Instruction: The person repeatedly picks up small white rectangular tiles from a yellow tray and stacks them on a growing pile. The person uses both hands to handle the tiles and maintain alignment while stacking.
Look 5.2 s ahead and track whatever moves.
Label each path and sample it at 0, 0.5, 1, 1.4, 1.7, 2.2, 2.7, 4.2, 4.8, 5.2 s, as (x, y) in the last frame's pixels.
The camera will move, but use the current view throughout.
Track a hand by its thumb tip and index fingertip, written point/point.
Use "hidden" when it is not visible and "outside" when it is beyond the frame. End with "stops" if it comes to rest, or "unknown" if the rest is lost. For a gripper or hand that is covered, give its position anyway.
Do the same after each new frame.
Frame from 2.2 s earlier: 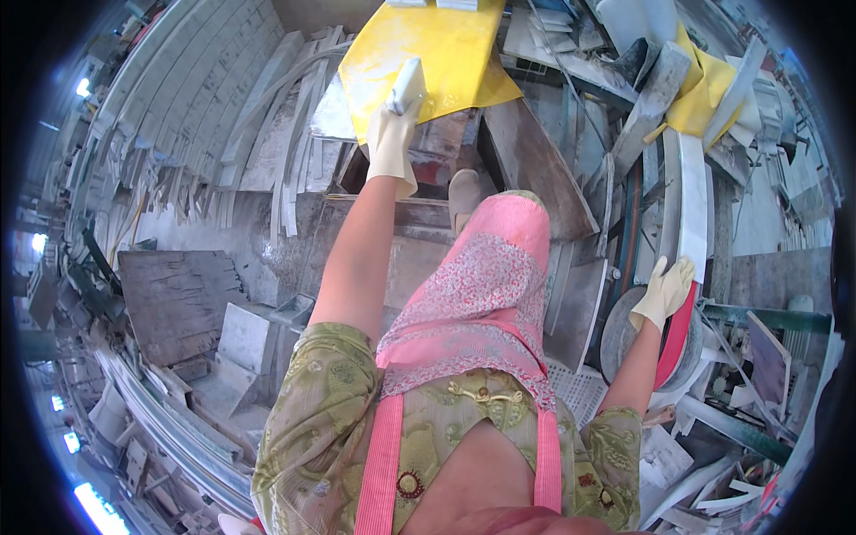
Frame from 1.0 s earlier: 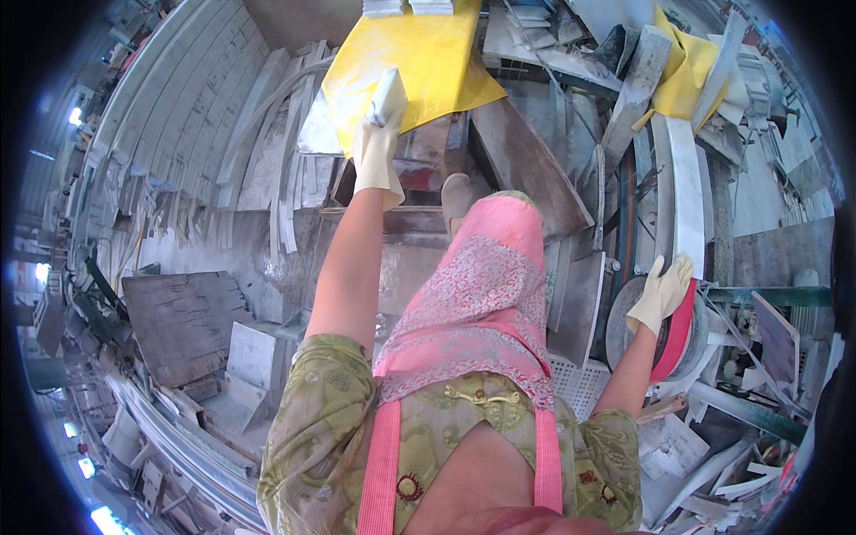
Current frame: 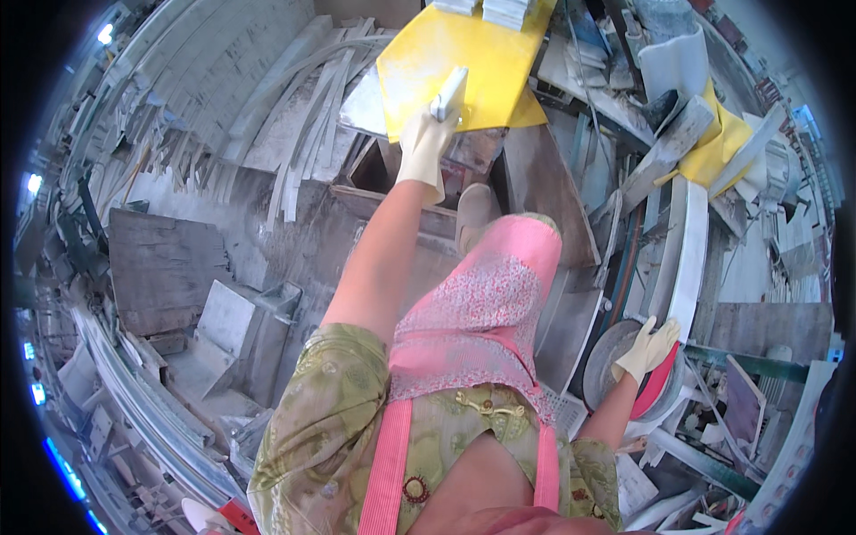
white rectangular tile: hidden hidden hidden hidden hidden hidden hidden (680, 308) (688, 293) (638, 148)

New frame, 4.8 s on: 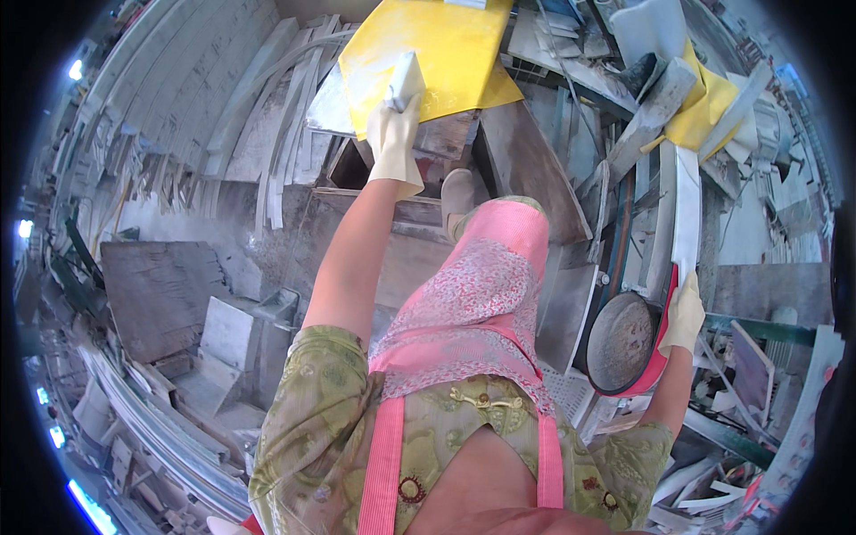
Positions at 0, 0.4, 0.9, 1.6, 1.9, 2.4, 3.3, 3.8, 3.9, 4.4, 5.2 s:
bunch of white tiles: (404, 80) (412, 79) (418, 81) (410, 77) (406, 76) (421, 82) (426, 76) (438, 86) (437, 84) (424, 84) (413, 95)
white rectangular tile: (686, 261) (618, 117) (438, 71) hidden hidden hidden hidden hidden hidden hidden hidden
white rectangular tile: hidden hidden hidden (687, 274) (687, 274) (687, 274) (687, 274) (687, 274) (687, 274) (677, 263) (422, 68)
left hand: (418, 97)/(399, 103) (427, 97)/(410, 97) (442, 126)/(396, 86) (429, 99)/(401, 103) (425, 101)/(395, 105) (433, 105)/(410, 98) (438, 96)/(415, 89) (444, 99)/(413, 93) (442, 101)/(418, 94) (431, 104)/(410, 95) (437, 112)/(386, 92)
right hand: (678, 291)/(691, 273) (628, 122)/(633, 113) (422, 75)/(428, 78) (676, 262)/(688, 257) (669, 275)/(683, 268) (671, 269)/(681, 270) (669, 276)/(682, 280) (665, 284)/(681, 288) (665, 286)/(681, 290) (662, 257)/(671, 258) (423, 66)/(420, 70)

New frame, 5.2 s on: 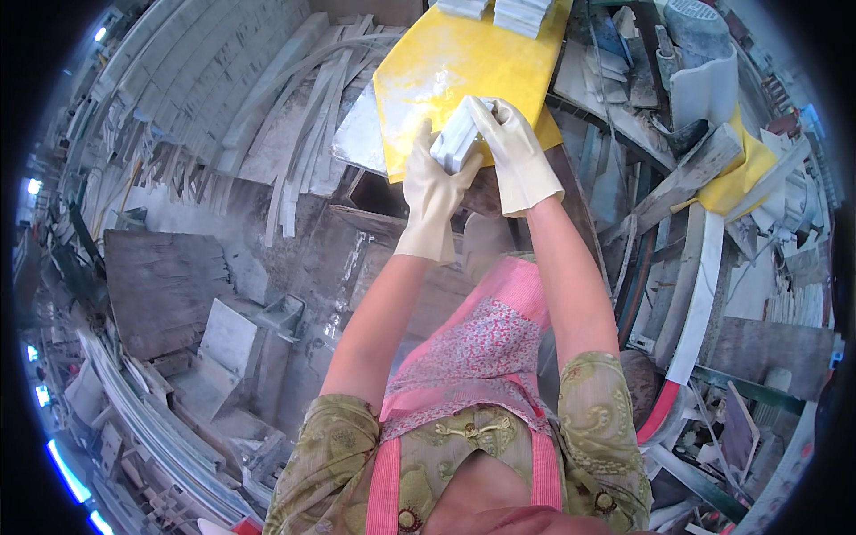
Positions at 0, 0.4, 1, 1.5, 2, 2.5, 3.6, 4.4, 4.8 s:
bunch of white tiles: (455, 135) (436, 136) (456, 121) (448, 127) (428, 117) (442, 111) (440, 120) (456, 125) (446, 124)
white rectangular tile: (682, 364) (682, 364) (682, 364) (682, 364) (682, 364) (695, 332) (460, 126) hidden hidden
left hand: (479, 158)/(424, 125) (456, 157)/(426, 134) (464, 152)/(446, 134) (462, 147)/(448, 132) (449, 133)/(432, 128) (465, 150)/(433, 142) (452, 136)/(417, 117) (478, 157)/(429, 128) (467, 151)/(413, 125)
right hand: (471, 105)/(466, 106) (455, 102)/(444, 99) (488, 115)/(495, 94) (655, 368)/(685, 352) (670, 355)/(691, 341) (683, 341)/(701, 327) (446, 135)/(444, 123) (675, 318)/(700, 299) (690, 300)/(708, 281)

